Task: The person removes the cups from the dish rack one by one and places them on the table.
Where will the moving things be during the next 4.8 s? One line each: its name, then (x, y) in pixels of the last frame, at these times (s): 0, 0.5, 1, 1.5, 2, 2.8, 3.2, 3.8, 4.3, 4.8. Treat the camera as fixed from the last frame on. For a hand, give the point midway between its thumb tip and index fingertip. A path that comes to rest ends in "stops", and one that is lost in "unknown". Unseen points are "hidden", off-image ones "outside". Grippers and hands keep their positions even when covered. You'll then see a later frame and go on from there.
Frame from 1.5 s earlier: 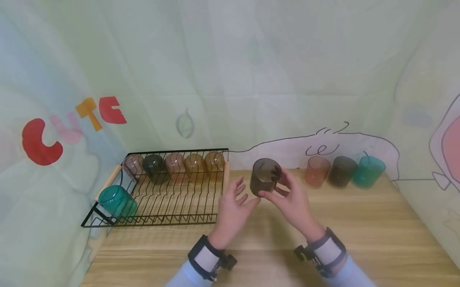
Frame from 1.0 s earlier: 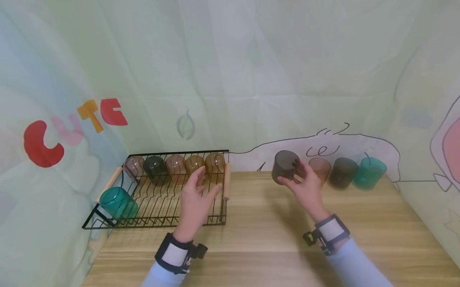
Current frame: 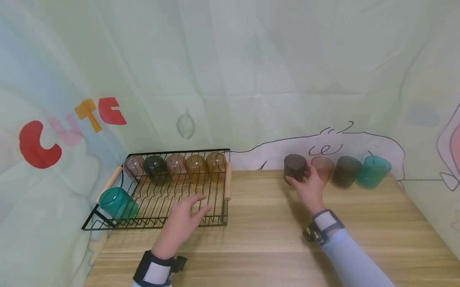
teal translucent cup: (119, 205) (119, 205) (119, 205) (119, 205) (119, 205) (119, 205) (120, 202) (120, 202) (125, 206) (143, 196)
left hand: (202, 199) (200, 198) (195, 198) (180, 194) (140, 182) (126, 186) (125, 188) (123, 193) (119, 197) (135, 186)
right hand: (287, 169) (287, 171) (289, 172) (290, 173) (294, 174) (282, 203) (279, 206) (278, 207) (279, 203) (279, 191)

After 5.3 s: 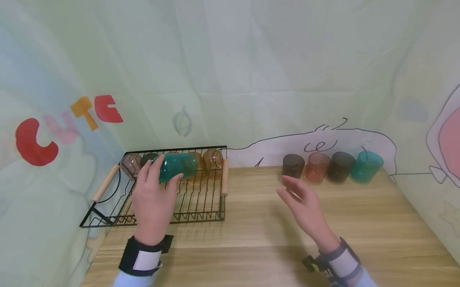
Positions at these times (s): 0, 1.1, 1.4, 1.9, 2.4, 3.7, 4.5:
teal translucent cup: (178, 167) (252, 169) (255, 171) (257, 176) (260, 179) (265, 163) (266, 169)
left hand: (165, 165) (234, 171) (237, 173) (244, 180) (249, 187) (218, 173) (208, 176)
right hand: (271, 182) (256, 184) (260, 181) (260, 178) (258, 177) (260, 164) (261, 169)

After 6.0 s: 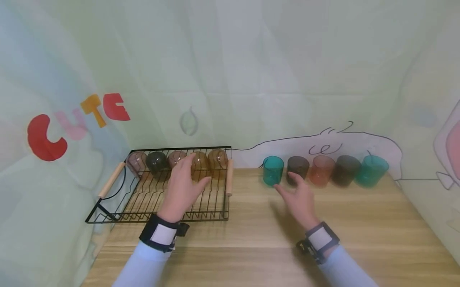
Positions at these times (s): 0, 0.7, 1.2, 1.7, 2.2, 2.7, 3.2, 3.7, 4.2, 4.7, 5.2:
amber translucent cup: (218, 161) (218, 161) (218, 161) (220, 162) (219, 158) (219, 150) (229, 158) (252, 171) (267, 177) (271, 185) (272, 187)
left hand: (196, 165) (214, 164) (219, 164) (216, 162) (213, 157) (211, 148) (216, 159) (234, 174) (249, 181) (258, 188) (260, 192)
right hand: (273, 178) (269, 194) (266, 199) (264, 198) (264, 196) (268, 193) (270, 190) (272, 183) (268, 179) (267, 180) (265, 183)

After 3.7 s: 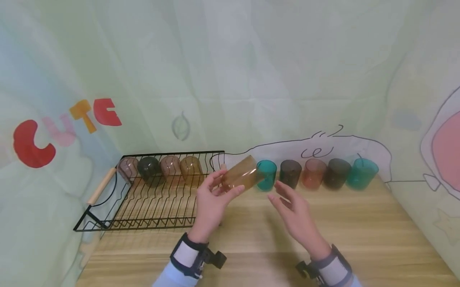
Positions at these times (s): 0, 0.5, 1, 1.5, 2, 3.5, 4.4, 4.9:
amber translucent cup: (242, 175) (257, 180) (261, 189) (262, 191) (263, 187) (361, 183) (372, 194) (371, 192)
left hand: (225, 178) (240, 185) (249, 191) (251, 196) (252, 192) (196, 179) (199, 187) (187, 176)
right hand: (263, 187) (259, 183) (258, 184) (256, 187) (258, 186) (350, 179) (362, 188) (368, 192)

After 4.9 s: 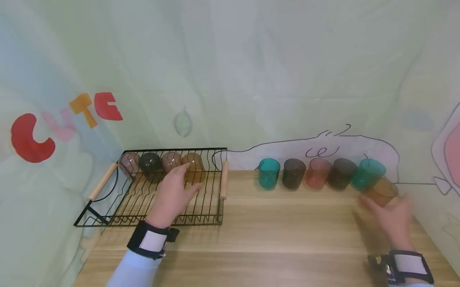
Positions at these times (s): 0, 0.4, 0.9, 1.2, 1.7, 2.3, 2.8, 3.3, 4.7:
amber translucent cup: (193, 165) (193, 165) (193, 165) (193, 165) (193, 165) (192, 165) (194, 163) (205, 158) (260, 182)
left hand: (188, 174) (183, 162) (193, 161) (196, 160) (195, 163) (191, 165) (190, 161) (195, 154) (243, 181)
right hand: (374, 194) (340, 180) (268, 202) (258, 206) (253, 208) (255, 205) (262, 197) (288, 179) (267, 187)

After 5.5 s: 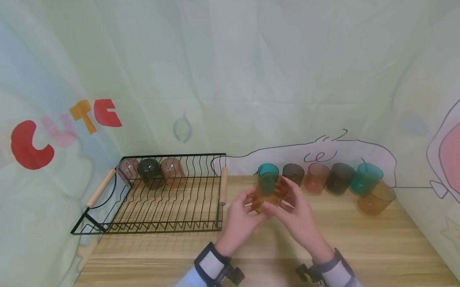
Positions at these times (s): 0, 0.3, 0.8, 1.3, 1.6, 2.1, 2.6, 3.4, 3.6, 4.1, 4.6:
amber translucent cup: (269, 194) (270, 196) (273, 198) (308, 186) (335, 185) (347, 198) stops
left hand: (256, 197) (259, 200) (260, 201) (238, 184) (216, 174) (201, 182) (201, 188) (198, 190) (194, 190) (173, 175) (170, 163)
right hand: (265, 189) (263, 192) (267, 192) (299, 182) (326, 181) (339, 189) (338, 190) (339, 191) (339, 191) (345, 187) (277, 196)

